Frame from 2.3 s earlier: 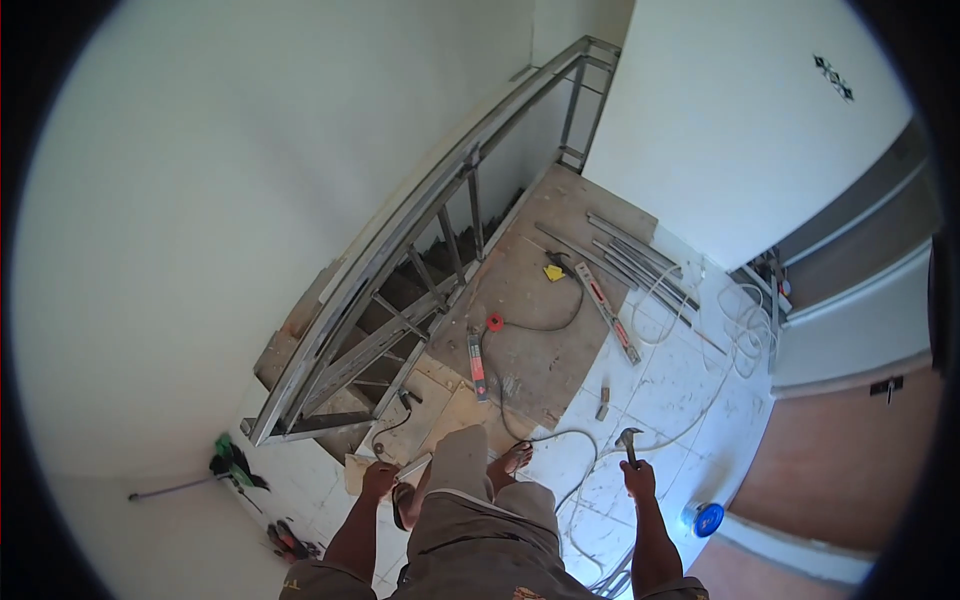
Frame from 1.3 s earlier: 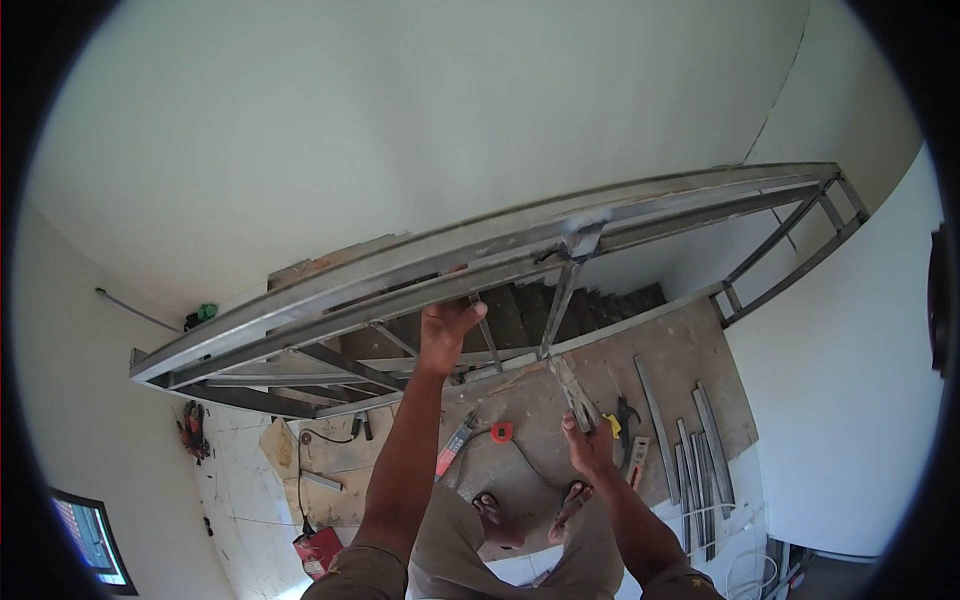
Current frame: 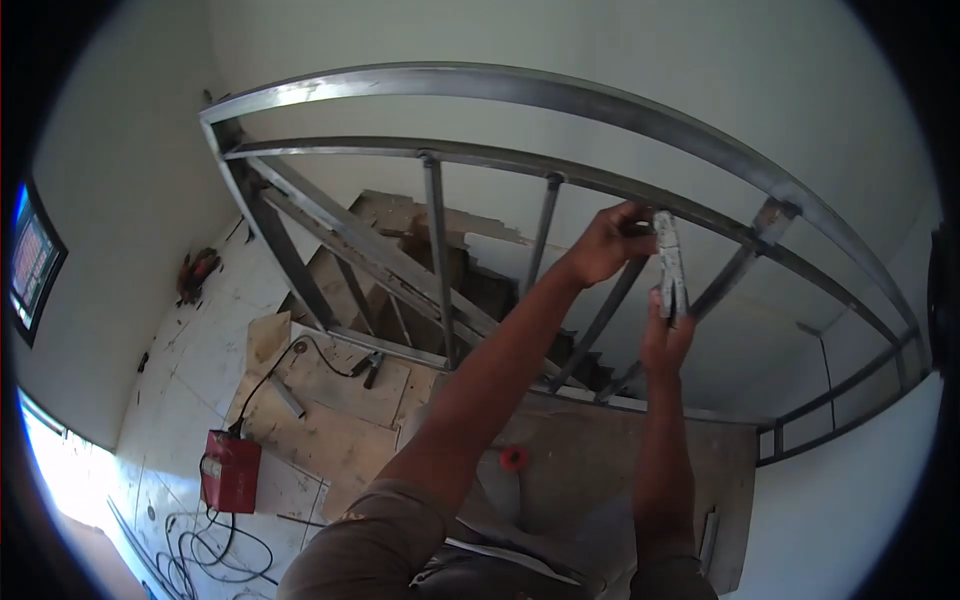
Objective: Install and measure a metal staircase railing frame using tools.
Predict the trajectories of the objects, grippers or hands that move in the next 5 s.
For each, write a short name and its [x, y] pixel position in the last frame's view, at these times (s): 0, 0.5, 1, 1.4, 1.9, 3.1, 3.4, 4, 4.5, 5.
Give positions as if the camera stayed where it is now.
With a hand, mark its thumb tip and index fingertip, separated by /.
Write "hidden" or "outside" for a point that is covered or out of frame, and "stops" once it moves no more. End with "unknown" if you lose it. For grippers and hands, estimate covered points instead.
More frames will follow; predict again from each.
claw hammer: [669, 285] [621, 421] [590, 470] [573, 445] [576, 431] [561, 426] [560, 433] [552, 474] stops
thin square metal bar: [603, 315] [625, 299] [619, 317] [620, 310] stops
left hand: [659, 245]/[667, 219] [676, 239]/[665, 213] [703, 193]/[674, 218] [707, 191]/[686, 198] [706, 192]/[687, 200] [706, 192]/[684, 195] [694, 189]/[676, 204] [657, 188]/[662, 225] [652, 188]/[654, 225] [658, 183]/[667, 214]
right hand: [661, 299]/[659, 299] [617, 402]/[613, 412] [591, 442]/[592, 449] [569, 436]/[567, 444] [572, 424]/[570, 431] [562, 447]/[571, 435] [555, 451]/[561, 447] [539, 479]/[545, 482] [531, 479]/[542, 481] [537, 462]/[546, 461]

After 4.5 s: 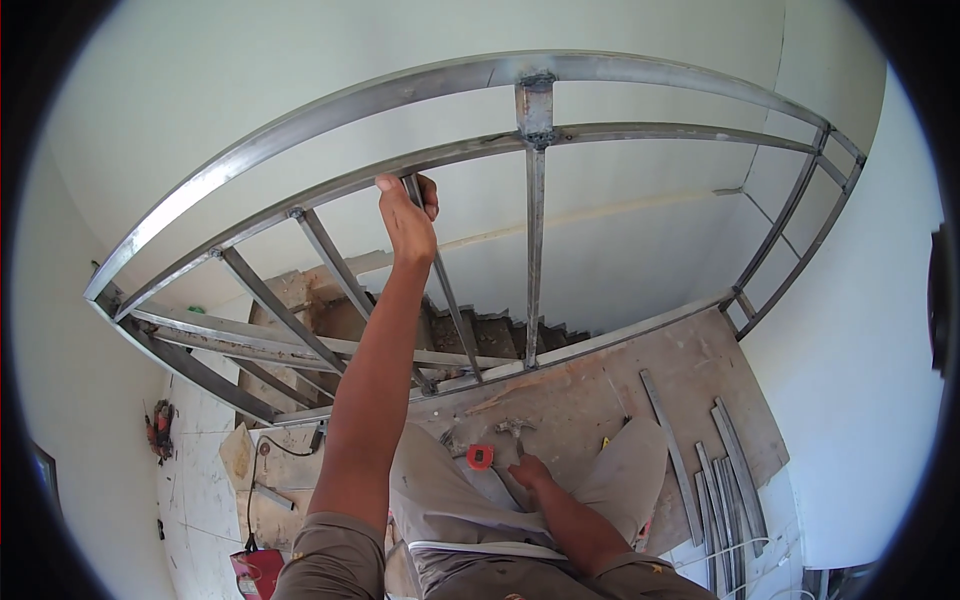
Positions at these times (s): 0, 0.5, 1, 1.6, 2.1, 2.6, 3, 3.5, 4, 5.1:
claw hammer: [522, 456] [521, 456] [521, 453] [520, 453] [520, 457] [522, 459] [523, 463] [543, 375] [462, 269] [531, 434]
thin square metal bar: [446, 282] [450, 286] [449, 286] [442, 281] [438, 264] [441, 256] [434, 264] [434, 275] [438, 279] [428, 282]
left hand: [384, 168]/[417, 196] [388, 160]/[425, 178] [395, 151]/[432, 175] [400, 154]/[428, 180] [407, 163]/[416, 166] [410, 169]/[411, 165] [440, 180]/[417, 172] [448, 191]/[424, 174] [456, 203]/[440, 185] [447, 202]/[432, 188]
right hand: [507, 470]/[521, 466] [499, 453]/[511, 448] [501, 457]/[512, 451] [495, 465]/[507, 458] [489, 475]/[499, 471] [506, 475]/[521, 472] [521, 474]/[528, 469] [537, 385]/[533, 383] [460, 275]/[465, 256] [518, 419]/[528, 426]

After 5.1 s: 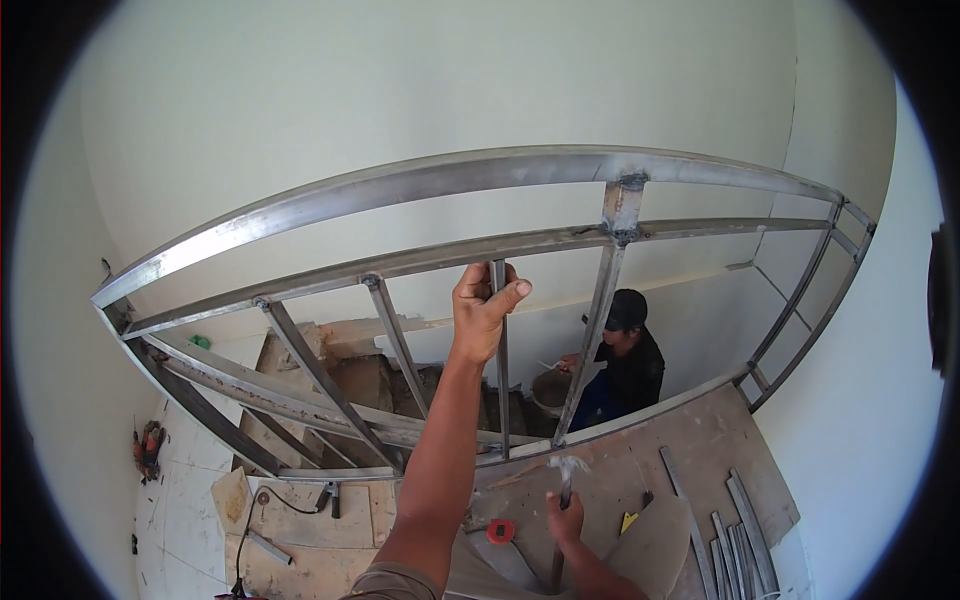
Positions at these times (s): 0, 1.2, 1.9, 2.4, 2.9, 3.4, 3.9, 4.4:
claw hammer: [564, 510] [565, 562] stops
dark sunglasses: hidden [133, 542] [133, 542] [133, 542] [135, 550] [152, 538] [140, 561] hidden
right hand: [550, 495]/[559, 502] outside outside/[259, 587] [178, 536]/[187, 536] [150, 546]/[148, 545] [160, 535]/[161, 532] [141, 544]/[143, 547] [147, 591]/[151, 595]

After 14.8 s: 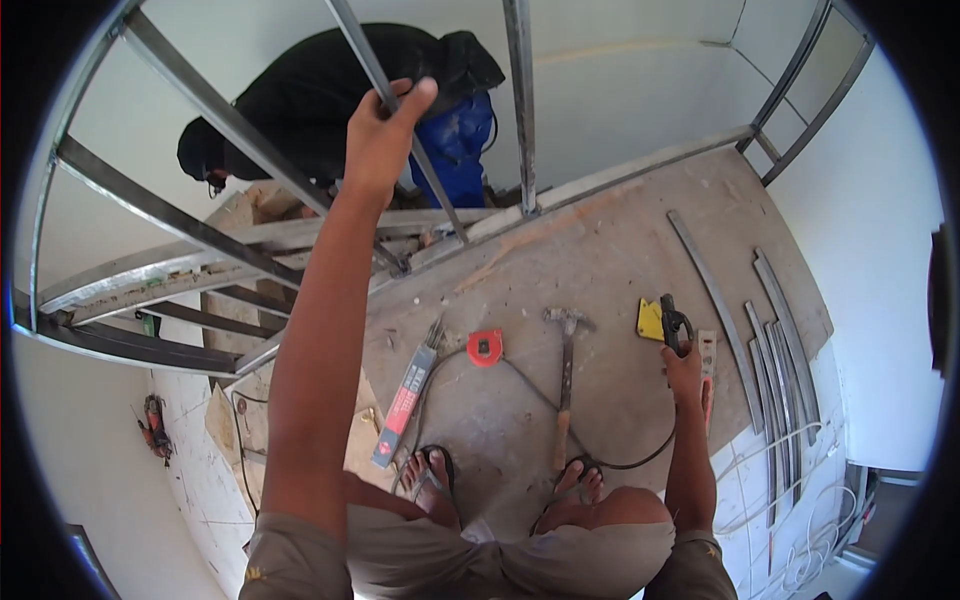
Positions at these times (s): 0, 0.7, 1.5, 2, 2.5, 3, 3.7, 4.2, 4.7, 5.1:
black welding electrode holder: [674, 325] [605, 359] [578, 307] [559, 288] [547, 287] [533, 274] [555, 243] [553, 244] [533, 248] [517, 296]
thin square metal bar: [403, 127] [423, 175] [403, 112] [392, 98] [390, 97] [386, 90] [385, 86] [381, 81] [400, 76] hidden
left hand: [431, 89]/[410, 91] [433, 76]/[423, 114] [410, 88]/[403, 122] [405, 91]/[399, 124] [401, 93]/[398, 125] [406, 93]/[403, 124] [425, 92]/[423, 122] [418, 90]/[418, 121] [446, 82]/[444, 107] [385, 334]/[354, 303]
right hand: [666, 349]/[679, 343] [593, 395]/[625, 358] [566, 346]/[600, 293] [554, 331]/[585, 275] [546, 343]/[578, 276] [538, 336]/[558, 268] [553, 313]/[578, 243] [547, 315]/[571, 244] [569, 309]/[583, 240] [596, 290]/[612, 242]

